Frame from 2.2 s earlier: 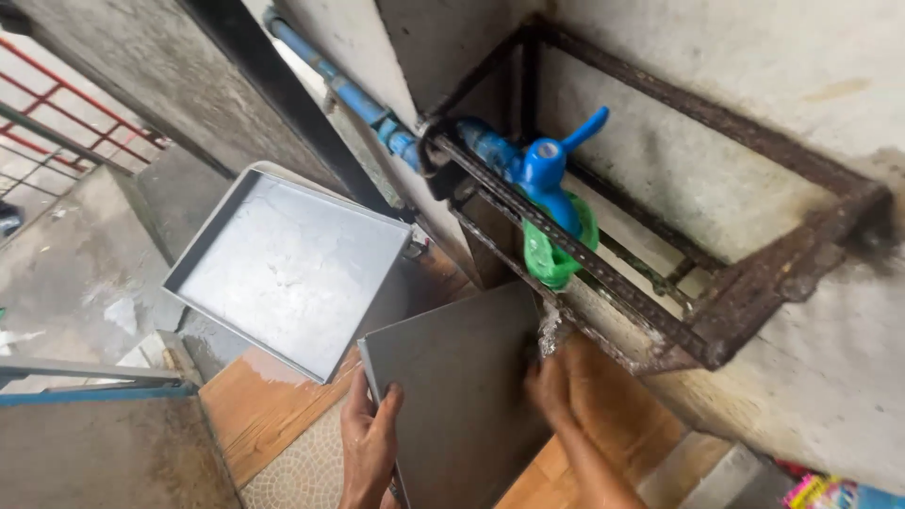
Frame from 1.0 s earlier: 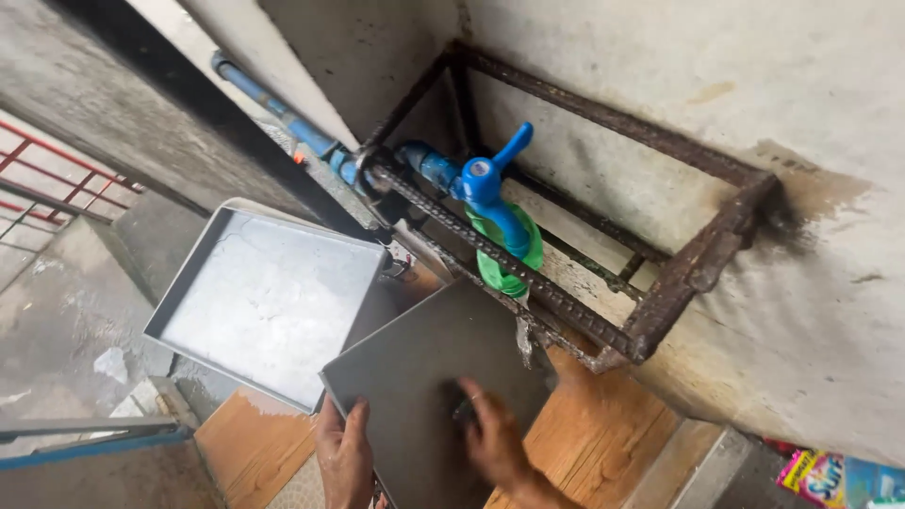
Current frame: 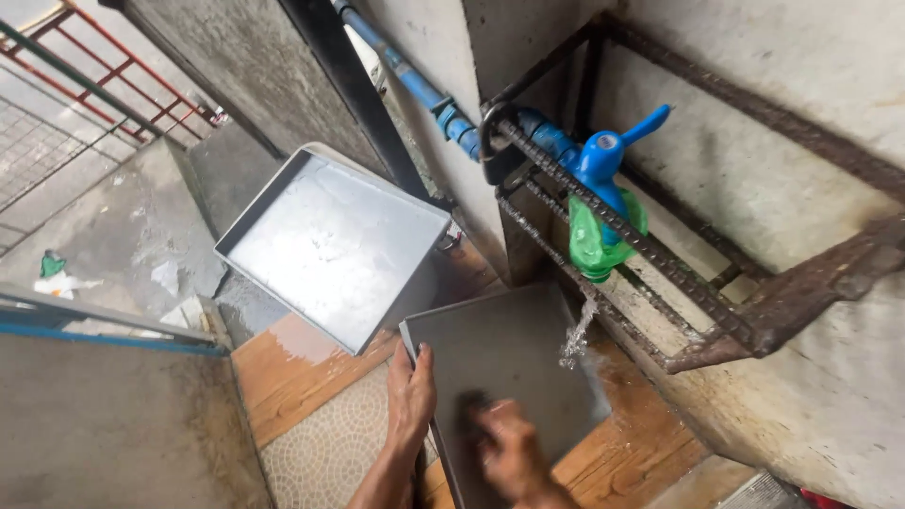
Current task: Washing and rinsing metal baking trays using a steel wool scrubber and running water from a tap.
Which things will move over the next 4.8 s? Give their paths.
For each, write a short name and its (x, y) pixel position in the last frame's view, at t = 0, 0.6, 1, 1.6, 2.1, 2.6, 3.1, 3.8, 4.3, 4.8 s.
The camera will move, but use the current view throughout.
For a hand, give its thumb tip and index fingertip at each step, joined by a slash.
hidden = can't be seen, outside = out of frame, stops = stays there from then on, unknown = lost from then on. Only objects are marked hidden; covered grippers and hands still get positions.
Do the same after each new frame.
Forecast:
metal baking tray: (502, 382) (489, 377) (492, 375) (497, 394) (498, 380) (495, 388) (548, 341) (561, 344) (486, 386) (498, 408)
steel wool scrubber: (474, 417) (540, 403) (531, 414) (517, 362) (467, 465) (595, 390) (576, 316) (664, 348) (548, 310) (575, 343)
left hand: (424, 341)/(433, 335) (418, 345)/(419, 348) (419, 350)/(411, 350) (433, 351)/(427, 350) (420, 321)/(418, 334) (419, 339)/(419, 341) (505, 288)/(458, 251) (589, 375)/(545, 339) (453, 400)/(456, 376) (432, 388)/(434, 384)
right hand: (487, 411)/(474, 397) (540, 411)/(531, 395) (532, 414)/(529, 402) (515, 367)/(514, 351) (494, 481)/(467, 488) (604, 404)/(589, 403) (552, 309)/(556, 318) (637, 331)/(653, 324) (551, 323)/(548, 296) (559, 350)/(559, 338)

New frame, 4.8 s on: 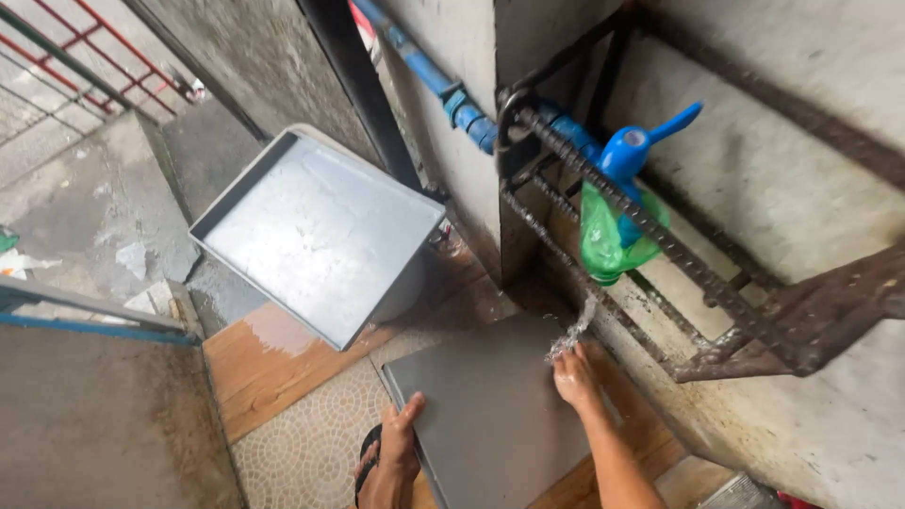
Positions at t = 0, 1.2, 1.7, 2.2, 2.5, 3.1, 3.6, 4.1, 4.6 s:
metal baking tray: (488, 417) (501, 377) (516, 382) (508, 396) (517, 391) (521, 411) (559, 403) (547, 384) (545, 400)
steel wool scrubber: (563, 351) (518, 424) (463, 336) (543, 356) (454, 355) (557, 300) (654, 341) (688, 347) (661, 459)
left hand: (421, 396)/(422, 392) (411, 352)/(423, 383) (416, 382)/(434, 378) (448, 391)/(449, 384) (457, 418)/(450, 403) (412, 443)/(399, 458) (411, 389)/(434, 376) (402, 334)/(416, 338) (462, 314)/(455, 354)
right hand: (547, 357)/(547, 345) (515, 441)/(513, 414) (472, 364)/(467, 362) (529, 369)/(526, 350) (462, 373)/(455, 343) (547, 305)/(559, 288) (624, 344)/(657, 326) (675, 337)/(670, 345) (636, 446)/(651, 449)

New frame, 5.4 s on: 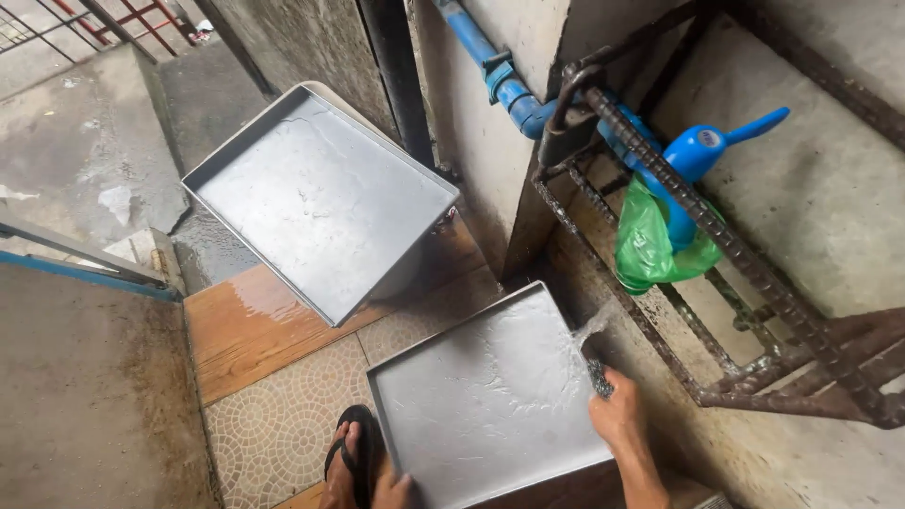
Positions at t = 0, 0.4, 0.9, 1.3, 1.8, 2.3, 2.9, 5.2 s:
metal baking tray: (492, 400) (523, 369) (501, 389) (456, 400) (465, 411) (481, 389) (459, 392) (562, 430)
steel wool scrubber: (598, 376) (634, 357) (626, 395) (579, 317) (572, 305) (516, 378) hidden hidden
left hand: (413, 466)/(417, 448) (430, 405)/(432, 406) (384, 372)/(396, 386) (343, 433)/(356, 433) (357, 420)/(368, 423) (389, 386)/(393, 405) (353, 390)/(355, 384) (441, 324)/(452, 309)
right hand: (595, 385)/(589, 369) (641, 383)/(621, 335) (614, 379)/(606, 391) (563, 313)/(568, 310) (581, 285)/(604, 310) (515, 369)/(495, 350) (616, 339)/(603, 343) unknown

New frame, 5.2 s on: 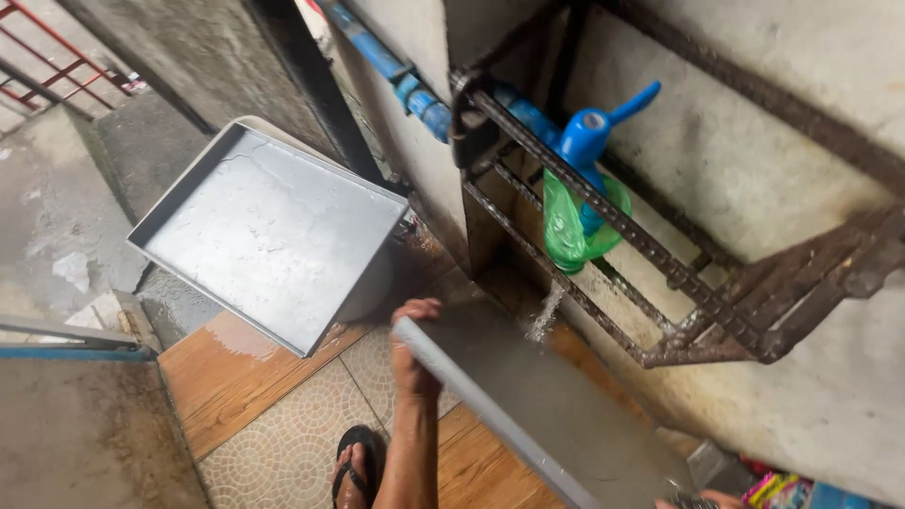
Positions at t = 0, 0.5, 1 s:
metal baking tray: (544, 417) (480, 380) (365, 312)
left hand: (411, 337)/(421, 320) (380, 425)/(420, 376) (195, 260)/(160, 201)

